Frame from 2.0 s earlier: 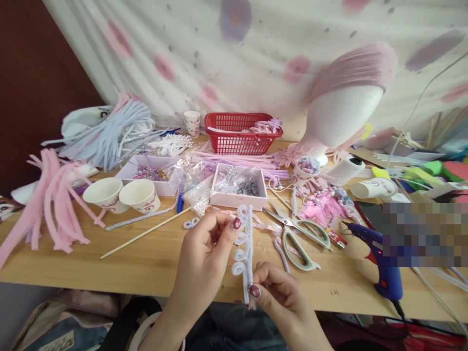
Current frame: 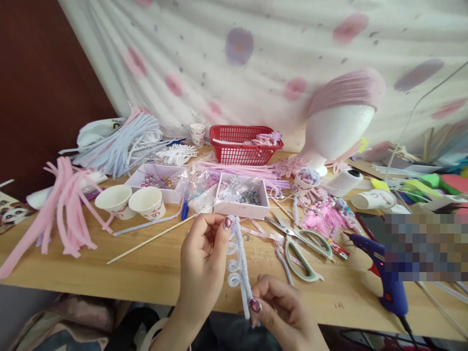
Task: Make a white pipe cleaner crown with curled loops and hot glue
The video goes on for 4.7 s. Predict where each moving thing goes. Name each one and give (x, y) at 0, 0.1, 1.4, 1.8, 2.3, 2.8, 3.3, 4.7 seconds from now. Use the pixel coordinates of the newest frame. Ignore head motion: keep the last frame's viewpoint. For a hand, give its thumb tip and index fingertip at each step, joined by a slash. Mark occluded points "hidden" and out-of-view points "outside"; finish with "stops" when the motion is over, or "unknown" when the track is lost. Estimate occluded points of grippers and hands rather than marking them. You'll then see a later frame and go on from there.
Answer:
long white looped pipe cleaner crown piece: (239, 261) (239, 262) (258, 245) (253, 249) (251, 250) (250, 256) (247, 259) (277, 240)
left hand: (227, 220)/(229, 228) (227, 221)/(229, 229) (245, 255)/(245, 272) (240, 247)/(241, 255) (241, 250)/(241, 268) (239, 236)/(241, 249) (236, 231)/(239, 245) (257, 276)/(255, 273)
right hand: (251, 296)/(251, 315) (251, 297)/(250, 315) (259, 285)/(255, 293) (257, 285)/(254, 296) (254, 288)/(250, 303) (254, 293)/(253, 311) (255, 294)/(251, 314) (259, 275)/(257, 273)

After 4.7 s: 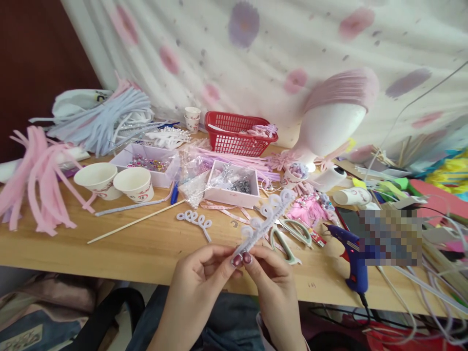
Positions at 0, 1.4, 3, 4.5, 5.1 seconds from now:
long white looped pipe cleaner crown piece: (265, 224) (273, 244) (272, 213) (231, 214) (242, 207)
left hand: (243, 255)/(242, 253) (215, 235)/(207, 248) unknown
right hand: (245, 255)/(243, 253) (313, 232)/(309, 233) (311, 213)/(304, 215) (299, 215)/(300, 251) (252, 232)/(251, 250)

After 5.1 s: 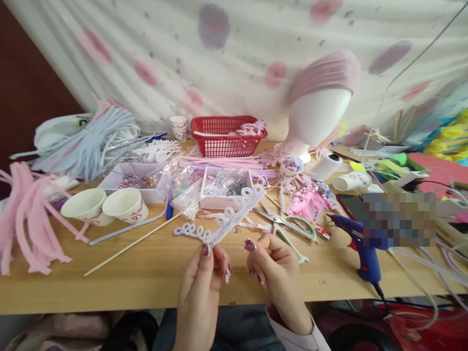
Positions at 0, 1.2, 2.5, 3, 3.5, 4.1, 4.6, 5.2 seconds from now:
long white looped pipe cleaner crown piece: (235, 215) (223, 252) (220, 249) (219, 249) (222, 242) (221, 244) (222, 243) (224, 241)
left hand: (212, 245)/(221, 261) (200, 226)/(206, 252) (203, 221)/(206, 249) (201, 221)/(203, 251) (206, 232)/(212, 253) (208, 233)/(211, 258) (208, 232)/(209, 259) (210, 229)/(212, 256)
right hand: (250, 240)/(252, 259) (248, 277)/(244, 288) (247, 272)/(233, 261) (245, 274)/(233, 263) (249, 264)/(236, 251) (245, 268)/(231, 255) (245, 266)/(232, 255) (249, 263)/(236, 251)

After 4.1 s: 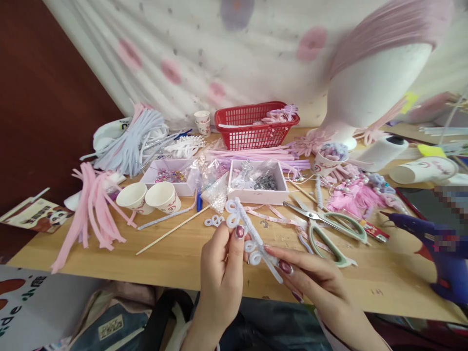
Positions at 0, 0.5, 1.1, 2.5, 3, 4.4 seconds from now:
long white looped pipe cleaner crown piece: (254, 239) (255, 238) (257, 236) (260, 222) (270, 221) (267, 213)
left hand: (240, 227)/(244, 252) (240, 226)/(242, 253) (242, 223)/(245, 250) (253, 229)/(258, 255) (268, 235)/(270, 260) (266, 244)/(269, 252)
right hand: (281, 265)/(264, 251) (281, 264)/(265, 250) (286, 261)/(269, 247) (286, 254)/(272, 237) (298, 252)/(286, 234) (281, 253)/(271, 241)

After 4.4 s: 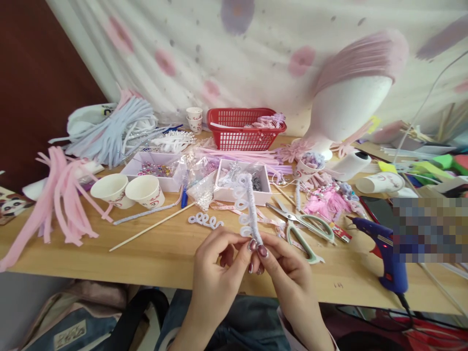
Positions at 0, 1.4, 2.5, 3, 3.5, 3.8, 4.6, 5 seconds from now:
long white looped pipe cleaner crown piece: (250, 212) (230, 242) (228, 220) (233, 236) (232, 271) (234, 269) (243, 262) (243, 261)
left hand: (247, 240)/(249, 248) (224, 234)/(222, 239) (221, 225)/(221, 238) (203, 237)/(209, 251) (236, 254)/(244, 248) (235, 254)/(240, 254) (242, 240)/(244, 241) (243, 240)/(246, 240)
right hand: (260, 248)/(252, 238) (294, 237)/(289, 281) (266, 248)/(271, 225) (268, 239)/(264, 249) (260, 236)/(269, 254) (254, 235)/(262, 245) (262, 219)/(265, 237) (259, 219)/(262, 237)

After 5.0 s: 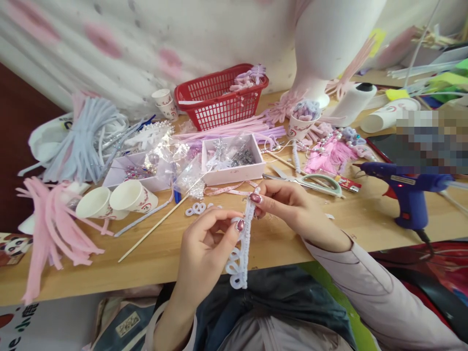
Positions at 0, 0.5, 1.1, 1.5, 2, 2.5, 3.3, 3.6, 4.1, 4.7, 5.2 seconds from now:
long white looped pipe cleaner crown piece: (242, 244) (241, 222) (227, 223) (223, 223) (220, 218) (217, 222) (221, 218) (224, 215) (231, 204) (223, 223) (225, 230)
left hand: (240, 221)/(243, 221) (234, 259)/(220, 243) (253, 222)/(255, 220) (253, 222)/(253, 224) (250, 226)/(245, 233) (247, 233)/(238, 239) (246, 235)/(241, 240) (244, 231)/(243, 235) (199, 218)/(203, 217) (179, 210)/(195, 225) (181, 213)/(193, 234)
right hand: (249, 197)/(259, 213) (265, 183)/(267, 198) (271, 205)/(270, 219) (268, 212)/(266, 227) (259, 232)/(258, 250) (250, 242)/(260, 258) (254, 237)/(252, 243) (253, 239)/(253, 241) (264, 228)/(270, 237) (263, 240)/(267, 249) (259, 244)/(269, 251)

